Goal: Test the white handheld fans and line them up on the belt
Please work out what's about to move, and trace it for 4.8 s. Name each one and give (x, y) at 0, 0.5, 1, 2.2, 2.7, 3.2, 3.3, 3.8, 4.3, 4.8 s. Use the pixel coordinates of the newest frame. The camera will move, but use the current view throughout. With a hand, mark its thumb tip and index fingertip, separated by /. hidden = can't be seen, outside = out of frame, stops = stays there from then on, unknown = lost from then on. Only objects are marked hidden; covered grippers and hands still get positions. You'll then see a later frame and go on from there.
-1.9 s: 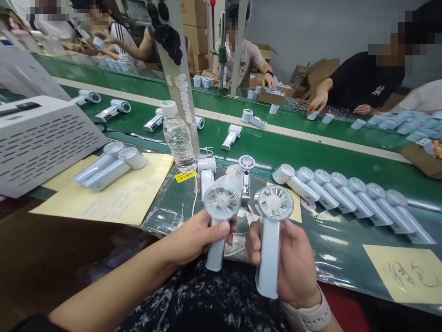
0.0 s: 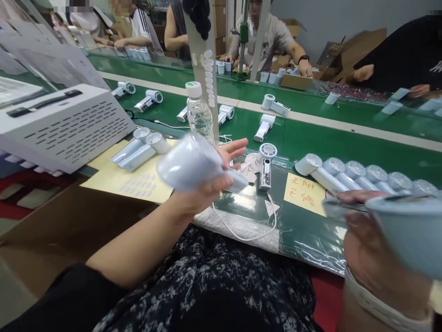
white handheld fan: (243, 220) (243, 199) (256, 211) (281, 206) hidden hidden hidden hidden hidden hidden
white handheld fan: (397, 226) (298, 215) (289, 222) (299, 210) hidden hidden hidden hidden hidden hidden
white handheld fan: (226, 164) (226, 164) (226, 164) (226, 164) (225, 162) (228, 157) (222, 160) (233, 178) (222, 173) (217, 172)
white handheld fan: (264, 126) (264, 126) (264, 126) (264, 126) (264, 126) (278, 108) (269, 105) (251, 165) (242, 162) (242, 164)
white charging cable: (245, 239) (245, 239) (245, 239) (245, 239) (245, 239) (245, 239) (245, 239) (245, 239) (245, 257) (227, 260)
right hand: (396, 238)/(385, 226) (323, 210)/(294, 202) (285, 218)/(289, 206) (293, 228)/(308, 187) unknown

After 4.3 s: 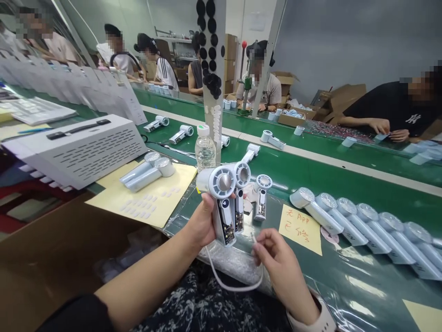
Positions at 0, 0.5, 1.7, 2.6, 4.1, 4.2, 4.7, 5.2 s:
white handheld fan: (222, 200) (218, 200) (205, 208) (213, 222) (159, 207) (155, 209) (129, 226) (137, 218)
white handheld fan: (240, 192) (234, 191) (229, 197) (241, 214) (176, 194) (172, 195) (141, 207) (145, 201)
clear plastic bottle: (205, 149) (205, 149) (205, 149) (205, 149) (217, 262) (217, 263) (200, 156) (195, 156)
white charging cable: (238, 289) (220, 291) (222, 294) hidden (206, 223) stops
left hand: (205, 193)/(234, 198) (197, 195)/(230, 206) (181, 202)/(222, 215) (197, 203)/(226, 223) (141, 207)/(175, 205) (135, 208)/(172, 206) (107, 226)/(150, 219) (121, 215)/(156, 211)
right hand: (252, 236)/(254, 240) (233, 247)/(233, 270) (237, 247)/(231, 270) (256, 229)/(254, 223) (234, 228)/(215, 242) (232, 230)/(215, 244) (188, 166)/(206, 152) (240, 189)/(239, 191)

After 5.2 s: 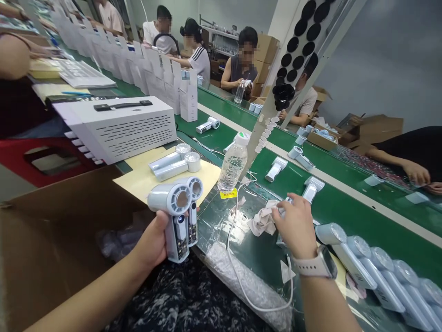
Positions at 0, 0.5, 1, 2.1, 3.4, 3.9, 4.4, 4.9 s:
white handheld fan: (173, 218) (239, 249) (254, 259) (246, 258) (241, 260) (196, 231) (174, 228) (182, 223)
white handheld fan: (193, 207) (266, 242) (279, 244) (270, 244) (265, 242) (226, 222) (196, 222) (201, 221)
white handheld fan: (311, 189) (311, 189) (311, 189) (311, 189) (311, 189) (311, 189) (342, 205) hidden
crumpled wiping cloth: (266, 219) (275, 253) (275, 288) (266, 287) (258, 285) (248, 231) (220, 206) (220, 206)
left hand: (160, 212)/(188, 211) (222, 225)/(251, 252) (235, 244)/(260, 271) (226, 251)/(253, 270) (223, 256)/(251, 272) (177, 203)/(213, 231) (162, 209)/(187, 226) (178, 205)/(198, 222)
right hand: (270, 207)/(268, 208) (291, 244)/(283, 249) (276, 255)/(279, 253) (267, 252)/(270, 238) (263, 256)/(267, 249) (256, 215)/(262, 208) (328, 194)/(331, 192) unknown

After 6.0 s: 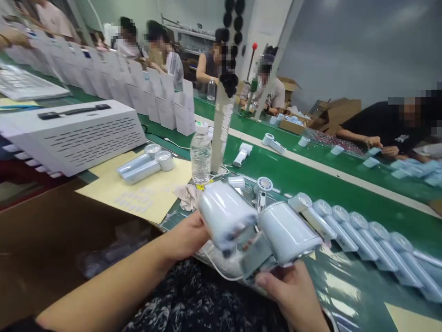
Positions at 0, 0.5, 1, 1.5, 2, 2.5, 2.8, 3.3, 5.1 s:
white handheld fan: (224, 219) (247, 226) (243, 226) (236, 223) (240, 220) (245, 223) (248, 234) (247, 230) (245, 282)
white handheld fan: (280, 240) (288, 247) (274, 239) (280, 242) (278, 239) (283, 240) (278, 252) (288, 256) (302, 297)
left hand: (225, 228)/(241, 215) (257, 254)/(255, 235) (249, 251)/(250, 231) (244, 245)/(244, 241) (249, 235)/(246, 224) (259, 238)/(249, 218) (245, 231)/(245, 223) (255, 240)/(257, 237) (257, 277)/(272, 269)
right hand: (251, 267)/(253, 238) (282, 262)/(274, 245) (268, 253)/(261, 238) (276, 251)/(264, 244) (282, 247)/(262, 243) (288, 242)/(274, 241) (291, 241)/(268, 232) (292, 239)/(281, 259) (279, 276)/(276, 254)

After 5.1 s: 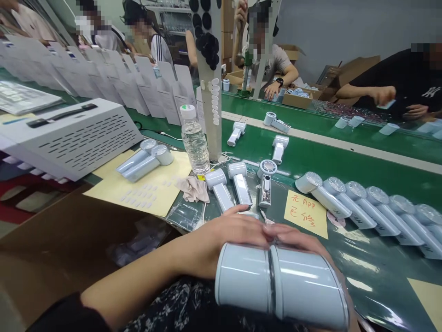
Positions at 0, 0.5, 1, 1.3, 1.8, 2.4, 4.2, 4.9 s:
white handheld fan: (244, 275) (179, 182) (197, 196) (209, 215) (215, 221) (226, 228) hidden hidden
white handheld fan: (309, 286) (319, 255) (325, 235) (318, 236) (329, 241) (320, 236) hidden hidden
white handheld fan: (279, 148) (279, 148) (279, 148) (279, 148) (279, 148) (279, 148) (279, 148) (256, 124)
white handheld fan: (236, 133) (236, 133) (236, 133) (236, 133) (236, 133) (236, 133) (236, 133) (238, 120)
left hand: (257, 269)/(273, 260) (219, 211)/(214, 195) (217, 217)/(224, 191) (231, 246)/(241, 213) (237, 253)/(241, 219) (240, 269)/(255, 211) unknown

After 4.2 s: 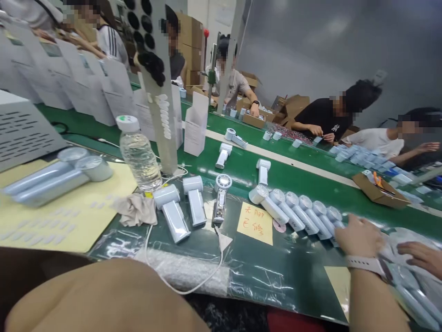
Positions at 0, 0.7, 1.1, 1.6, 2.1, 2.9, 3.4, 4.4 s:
white handheld fan: (263, 171) (240, 159) (239, 162) (208, 247) (106, 259) (88, 232) (106, 224) hidden
white handheld fan: (223, 154) (207, 151) (176, 152) (132, 256) outside hidden hidden hidden
crumpled wiping cloth: (136, 208) (136, 208) (136, 208) (136, 208) (127, 214) (99, 230) (119, 251) (109, 220)
right hand: (333, 224)/(341, 214) (222, 167)/(226, 165) (230, 178)/(233, 181) (184, 296)/(196, 254) (169, 227)/(169, 221) (92, 229)/(97, 229) (99, 254)/(110, 206) (155, 197)/(176, 180)

